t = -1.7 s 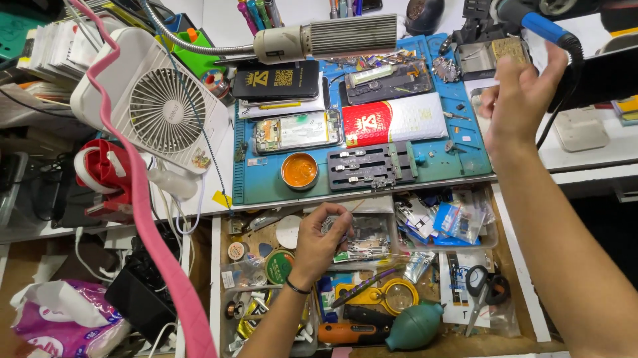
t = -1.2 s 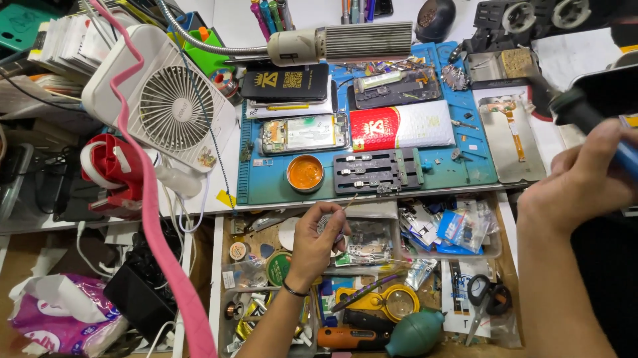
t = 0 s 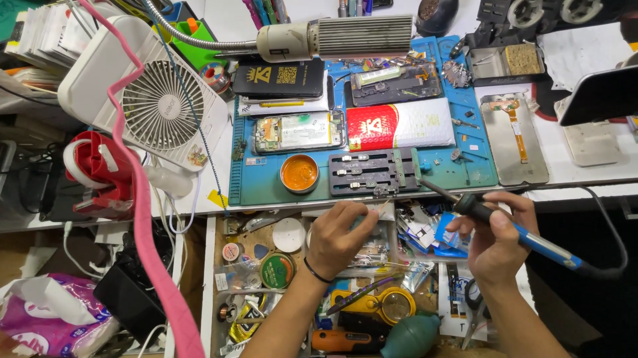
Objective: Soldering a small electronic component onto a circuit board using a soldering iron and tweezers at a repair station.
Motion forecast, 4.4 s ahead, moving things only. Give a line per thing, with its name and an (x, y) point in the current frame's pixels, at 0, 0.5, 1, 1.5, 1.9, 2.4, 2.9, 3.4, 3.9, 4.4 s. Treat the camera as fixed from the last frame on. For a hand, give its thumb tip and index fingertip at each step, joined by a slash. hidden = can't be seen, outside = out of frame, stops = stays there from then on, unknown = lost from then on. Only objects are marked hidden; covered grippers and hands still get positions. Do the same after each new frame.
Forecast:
blue soldering iron: (503, 225) (512, 215) (510, 222) (480, 234) (481, 236) (474, 239) (470, 243) (472, 243) stops
teal desoldering wick spool: (353, 222) (349, 215) (351, 227) (369, 248) (376, 251) (380, 250) (374, 250) (371, 265) hidden hidden
left hand: (378, 216)/(374, 213) (367, 206)/(366, 200) (376, 211)/(375, 209) (394, 239)/(389, 247) (406, 245)/(406, 248) (411, 242)/(413, 241) (406, 243)/(406, 247) (407, 257)/(405, 251) (409, 257)/(404, 254) (406, 252)/(404, 246)
right hand: (491, 215)/(487, 198) (493, 198)/(492, 199) (504, 209)/(496, 196) (441, 235)/(457, 217) (427, 239)/(457, 217) (425, 238)/(448, 222) (421, 248)/(443, 227) (428, 247)/(445, 229) (430, 255)/(450, 235) (429, 253)/(446, 233)

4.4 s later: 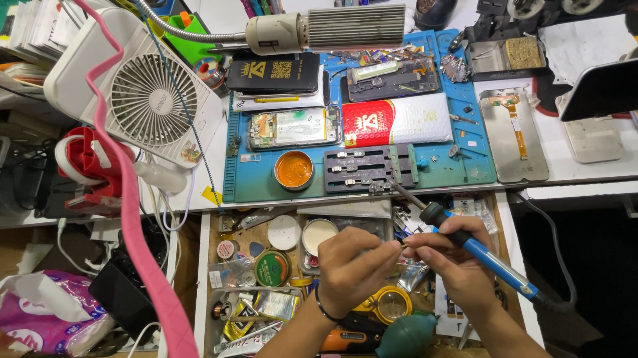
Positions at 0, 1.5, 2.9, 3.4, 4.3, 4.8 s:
blue soldering iron: (470, 244) (457, 230) (466, 237) (464, 236) stops
left hand: (400, 250)/(396, 243) (407, 253)/(410, 253) (404, 252)/(402, 242) (404, 250)/(408, 244) (409, 246)/(404, 249) (412, 252)/(401, 227)
right hand: (423, 251)/(441, 230) (413, 247)/(431, 216) stops

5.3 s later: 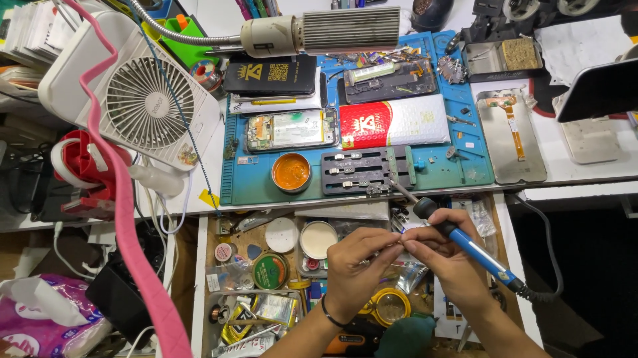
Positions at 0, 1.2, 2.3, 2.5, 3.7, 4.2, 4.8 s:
blue soldering iron: (457, 236) (456, 241) (474, 240) (471, 239) (457, 237) (469, 233) (459, 238)
teal desoldering wick spool: (369, 258) (365, 251) (358, 243) (358, 243) (365, 250) (370, 249) (372, 254)
left hand: (402, 248)/(400, 236) (393, 239)/(395, 233) (388, 238)/(387, 222) (389, 238)/(388, 227) (398, 244)/(395, 239) (397, 239)/(404, 250) (398, 259)/(401, 249)
right hand: (410, 245)/(429, 222) (414, 242)/(431, 226) (462, 236)/(451, 224) (447, 235)/(446, 222) (411, 248)/(432, 223) (420, 243)/(444, 218) (416, 247)/(434, 224)

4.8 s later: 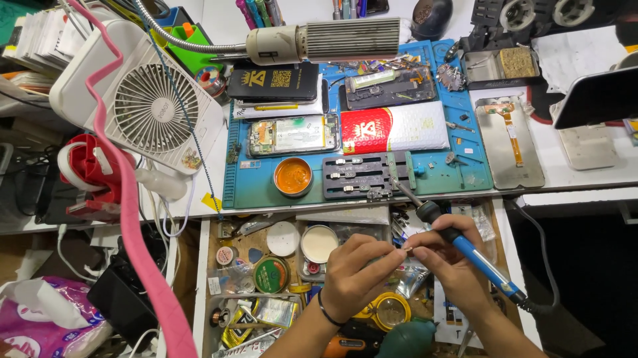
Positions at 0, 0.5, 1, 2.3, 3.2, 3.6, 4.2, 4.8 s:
blue soldering iron: (460, 242) (470, 239) (467, 237) (470, 240) (480, 231) (475, 233) (471, 231) (471, 231)
teal desoldering wick spool: (374, 258) (377, 262) (366, 249) (351, 219) stops
left hand: (399, 262)/(402, 251) (397, 255)/(407, 243) (396, 242)/(393, 244) (371, 206)/(366, 225) (370, 204)/(366, 222) (371, 204)/(366, 222) (372, 205)/(370, 218) (372, 204)/(370, 218)
right hand: (417, 251)/(435, 228) (420, 242)/(446, 222) (418, 241)/(442, 220) (456, 231)/(453, 227) (469, 222)/(469, 221) (460, 223)/(462, 226) (458, 217)/(455, 219) (458, 217)/(452, 218)

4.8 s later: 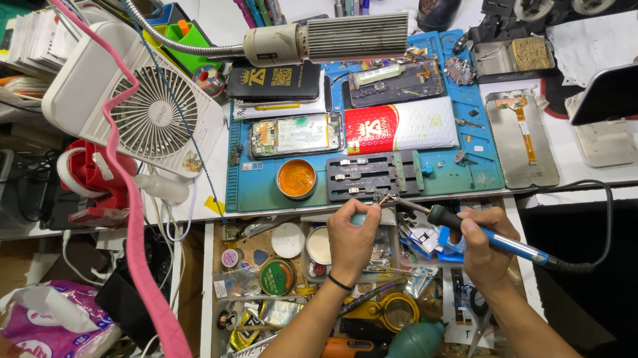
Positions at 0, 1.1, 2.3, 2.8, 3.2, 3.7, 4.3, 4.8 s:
left hand: (377, 206)/(375, 219) (376, 205)/(375, 217) (378, 209)/(375, 213) (374, 210)/(375, 210) stops

